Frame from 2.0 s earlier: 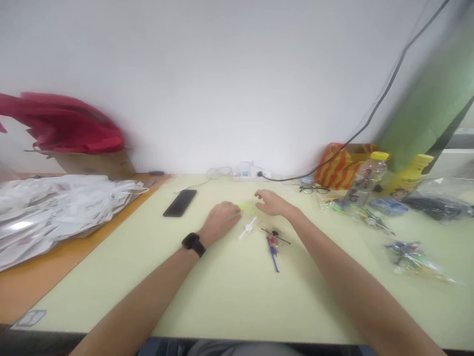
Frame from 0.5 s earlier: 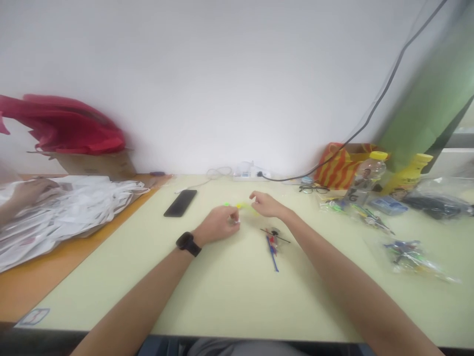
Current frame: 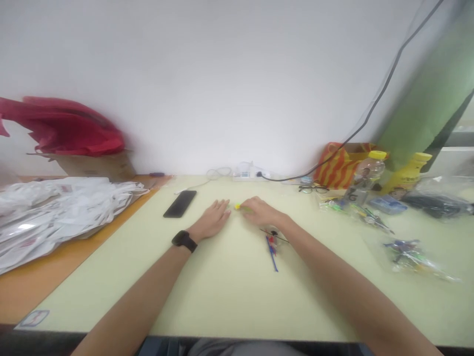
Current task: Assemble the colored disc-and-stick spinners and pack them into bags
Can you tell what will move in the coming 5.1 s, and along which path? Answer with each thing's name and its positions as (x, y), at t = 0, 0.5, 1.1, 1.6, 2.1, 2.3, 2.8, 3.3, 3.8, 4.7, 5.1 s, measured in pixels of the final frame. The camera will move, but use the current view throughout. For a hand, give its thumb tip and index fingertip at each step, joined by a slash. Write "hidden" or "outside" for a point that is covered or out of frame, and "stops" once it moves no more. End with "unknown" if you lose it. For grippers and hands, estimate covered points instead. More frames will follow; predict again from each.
black plastic stick: (275, 235) (275, 235) (271, 219) (242, 205) (241, 203) (242, 206) (248, 207) (255, 208) stops
black plastic disc: (274, 233) (274, 233) (269, 218) (241, 202) (239, 206) (241, 206) (244, 217) (234, 211) stops
red plastic stick: (272, 242) (272, 242) (272, 242) (272, 242) (272, 242) (272, 242) (272, 242) (272, 242) (262, 236) (238, 202) (238, 204)
red plastic disc: (272, 240) (272, 240) (272, 240) (272, 240) (272, 240) (272, 240) (272, 240) (272, 240) (263, 234) (238, 204) (237, 205)
left hand: (231, 213)/(231, 203) (229, 211)/(230, 201) (230, 204)/(230, 195) (240, 206)/(240, 199) (240, 207)/(244, 202) (241, 208)/(245, 205) (247, 220)/(247, 219) (233, 213)/(235, 207) (233, 209)/(236, 204) (242, 208)/(241, 202) (238, 203)/(236, 204)
right hand: (245, 216)/(238, 209) (260, 222)/(262, 218) (276, 221)/(269, 217) (242, 206)/(244, 201) (242, 206)/(241, 203) (242, 207)/(242, 205) (255, 202)/(249, 197) (258, 230)/(260, 226) (257, 227)/(249, 223) (236, 206)/(238, 203) (235, 211)/(235, 202)

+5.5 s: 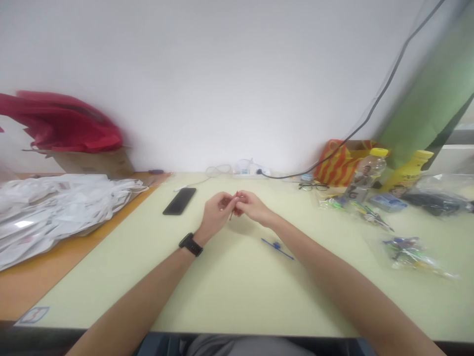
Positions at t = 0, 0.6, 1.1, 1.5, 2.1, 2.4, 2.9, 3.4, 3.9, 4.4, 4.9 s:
black plastic stick: (255, 206) (255, 206) (255, 206) (255, 206) (255, 206) hidden hidden hidden hidden hidden (242, 215)
red plastic stick: (233, 207) (254, 206) (253, 208) (253, 208) (253, 208) (253, 208) (253, 208) (253, 208) (253, 208) (253, 208) (241, 217)
red plastic disc: (235, 203) (221, 204) hidden hidden hidden (224, 212) stops
blue plastic stick: (278, 249) (278, 249) (280, 254) (279, 255) (274, 251) (248, 223) (241, 201) (239, 203) (244, 195) (242, 216) (239, 216)
blue plastic disc: (277, 245) (277, 245) (279, 250) (279, 254) (274, 248) (250, 222) (241, 200) (237, 201) (235, 211) hidden hidden
left hand: (238, 200)/(235, 203) (233, 204)/(225, 204) (230, 220)/(228, 217) (229, 215)/(230, 210) (228, 211)/(228, 209) (229, 200)/(229, 197) (240, 206)/(241, 196) (239, 205)/(236, 201) (239, 214)/(235, 215) (233, 214)/(236, 200) (236, 214)/(239, 203)
right hand: (232, 204)/(234, 204) (254, 206)/(251, 205) (277, 255)/(272, 244) (275, 260)/(271, 243) (274, 248)/(263, 238) (251, 220)/(249, 214) (240, 197)/(245, 195) (239, 204)/(237, 202) (246, 201)/(240, 201) (252, 204)/(253, 202) (241, 214)/(242, 215)

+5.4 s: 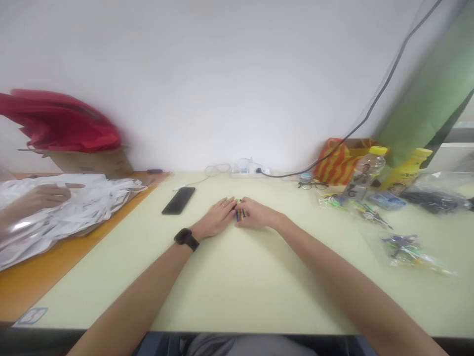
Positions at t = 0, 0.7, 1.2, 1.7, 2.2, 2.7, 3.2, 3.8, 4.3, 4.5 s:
clear plastic bag: (331, 200) (331, 200) (331, 200) (331, 200) (331, 200) (331, 200) (331, 200) (331, 200) (332, 202) (322, 204)
left hand: (236, 211)/(239, 201) (237, 213)/(240, 201) (236, 219)/(237, 204) (237, 217)/(237, 200) (237, 216)/(238, 200) (240, 219)/(238, 200) (236, 212)/(238, 199) (236, 208)/(237, 193) (272, 249)/(279, 227) (274, 249)/(278, 224)
right hand: (237, 226)/(237, 217) (236, 218)/(236, 214) (239, 220)/(238, 218) (241, 225)/(238, 220) (246, 227)/(238, 213) (241, 220)/(240, 211) (231, 222)/(236, 203) (234, 221)/(239, 198) (319, 196)/(322, 196) (305, 199)/(309, 199)

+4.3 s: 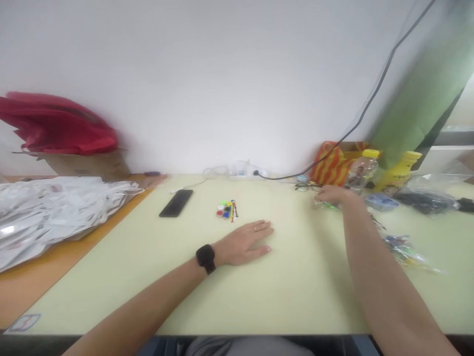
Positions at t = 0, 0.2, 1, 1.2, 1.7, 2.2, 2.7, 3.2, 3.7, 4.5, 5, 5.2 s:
clear plastic bag: (327, 204) (317, 206) (281, 199) (280, 192) (299, 169) (294, 163) stops
yellow plastic stick: hidden hidden (271, 202) (270, 206) (263, 219) (262, 218) (253, 209) (248, 196) (257, 200) hidden hidden hidden
yellow plastic disc: hidden hidden (271, 199) (270, 206) (262, 220) (261, 218) (256, 209) (248, 197) (247, 201) (245, 206) hidden hidden
black plastic stick: hidden hidden hidden hidden (270, 216) (270, 216) (270, 216) (270, 216) (270, 216) (269, 214) (259, 196) (255, 199)
black plastic disc: hidden hidden hidden hidden (273, 217) (273, 217) (273, 217) (273, 217) (273, 217) (264, 204) (260, 197) (254, 200)
blue plastic disc: hidden hidden (281, 200) (280, 215) stops
left hand: (269, 250)/(276, 229) (270, 250)/(275, 226) (277, 232)/(270, 204) (276, 228)/(265, 198) (269, 225)/(271, 214) (266, 220)/(268, 220) (262, 211)/(255, 201) (252, 200)/(243, 185) (251, 208)/(249, 209) (247, 210)/(248, 208) (255, 205)/(257, 196) (255, 205)/(258, 201)
right hand: (315, 198)/(317, 198) (301, 201)/(305, 201) (280, 196)/(289, 198) (280, 185)/(289, 188) (308, 166)/(307, 163) (282, 187)/(280, 186) (272, 211)/(270, 209) (251, 199)/(247, 195) (258, 202)/(253, 198) (279, 219)/(276, 219) (261, 200)/(260, 199) (255, 202)/(256, 202)

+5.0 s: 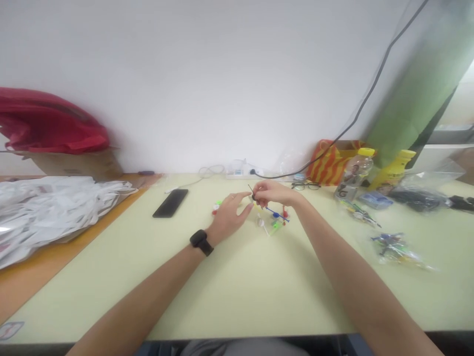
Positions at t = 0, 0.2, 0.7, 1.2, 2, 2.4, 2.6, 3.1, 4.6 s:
black plastic stick: (254, 196) (250, 199) (259, 204) stops
black plastic disc: (255, 197) (250, 200) hidden hidden hidden hidden (243, 203) stops
blue plastic stick: (276, 215) (276, 215) (276, 215) (275, 213) (258, 197) (246, 197) (259, 193) (267, 205) (267, 205)
blue plastic disc: (276, 215) (276, 215) (276, 215) (269, 209) (259, 199) (245, 198) (246, 214) (237, 209) hidden
white plastic disc: (261, 222) (261, 222) (261, 222) (261, 222) (261, 222) (261, 222) (261, 222) (259, 221) (248, 215)
white plastic stick: (264, 227) (264, 227) (264, 227) (264, 227) (264, 227) (264, 227) (264, 227) (255, 219) hidden
left hand: (250, 205)/(252, 196) (250, 205)/(253, 201) (253, 216)/(252, 218) (249, 216)/(250, 219) (252, 215)/(254, 199) (248, 205)/(246, 203) (250, 217)/(245, 218) (240, 210)/(241, 211) (248, 216)/(249, 219)
right hand: (257, 200)/(256, 199) (250, 202)/(251, 202) (263, 204)/(258, 201) (278, 219)/(278, 217) (261, 201)/(260, 199) (250, 199)/(247, 202) (260, 199)/(255, 198) (263, 227)/(269, 223) (266, 212)/(265, 209)

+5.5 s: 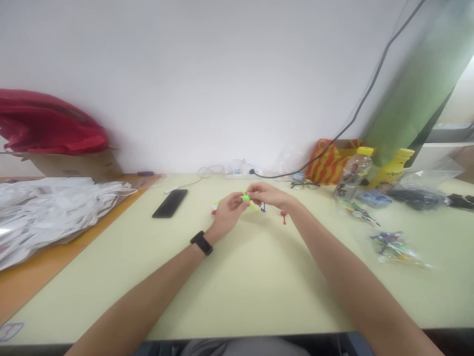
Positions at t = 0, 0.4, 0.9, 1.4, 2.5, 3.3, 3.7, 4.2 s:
green plastic stick: (248, 199) (244, 195) (244, 195) (260, 208) (260, 208) (260, 208) (260, 208) hidden
green plastic disc: (245, 198) (237, 198) (243, 199) hidden (235, 210) (236, 211) (236, 211) hidden
red plastic stick: (284, 218) (284, 218) (284, 218) (284, 218) (280, 204) (248, 195) (247, 199) (253, 202)
red plastic disc: (284, 213) (284, 213) (284, 213) (284, 213) hidden (246, 198) (244, 199) (248, 215)
left hand: (250, 202)/(248, 196) (245, 200)/(241, 197) (248, 203)/(244, 199) (251, 222)/(246, 223) (240, 210)/(241, 205) (249, 208)/(250, 195) (245, 203)/(246, 199) (248, 219)/(247, 219)
right hand: (246, 195)/(250, 198) (244, 197)/(242, 196) (246, 200)/(245, 199) (259, 197)/(257, 195) (280, 209)/(283, 207) (245, 202)/(246, 203) (247, 202)/(244, 199) (251, 204)/(248, 200)

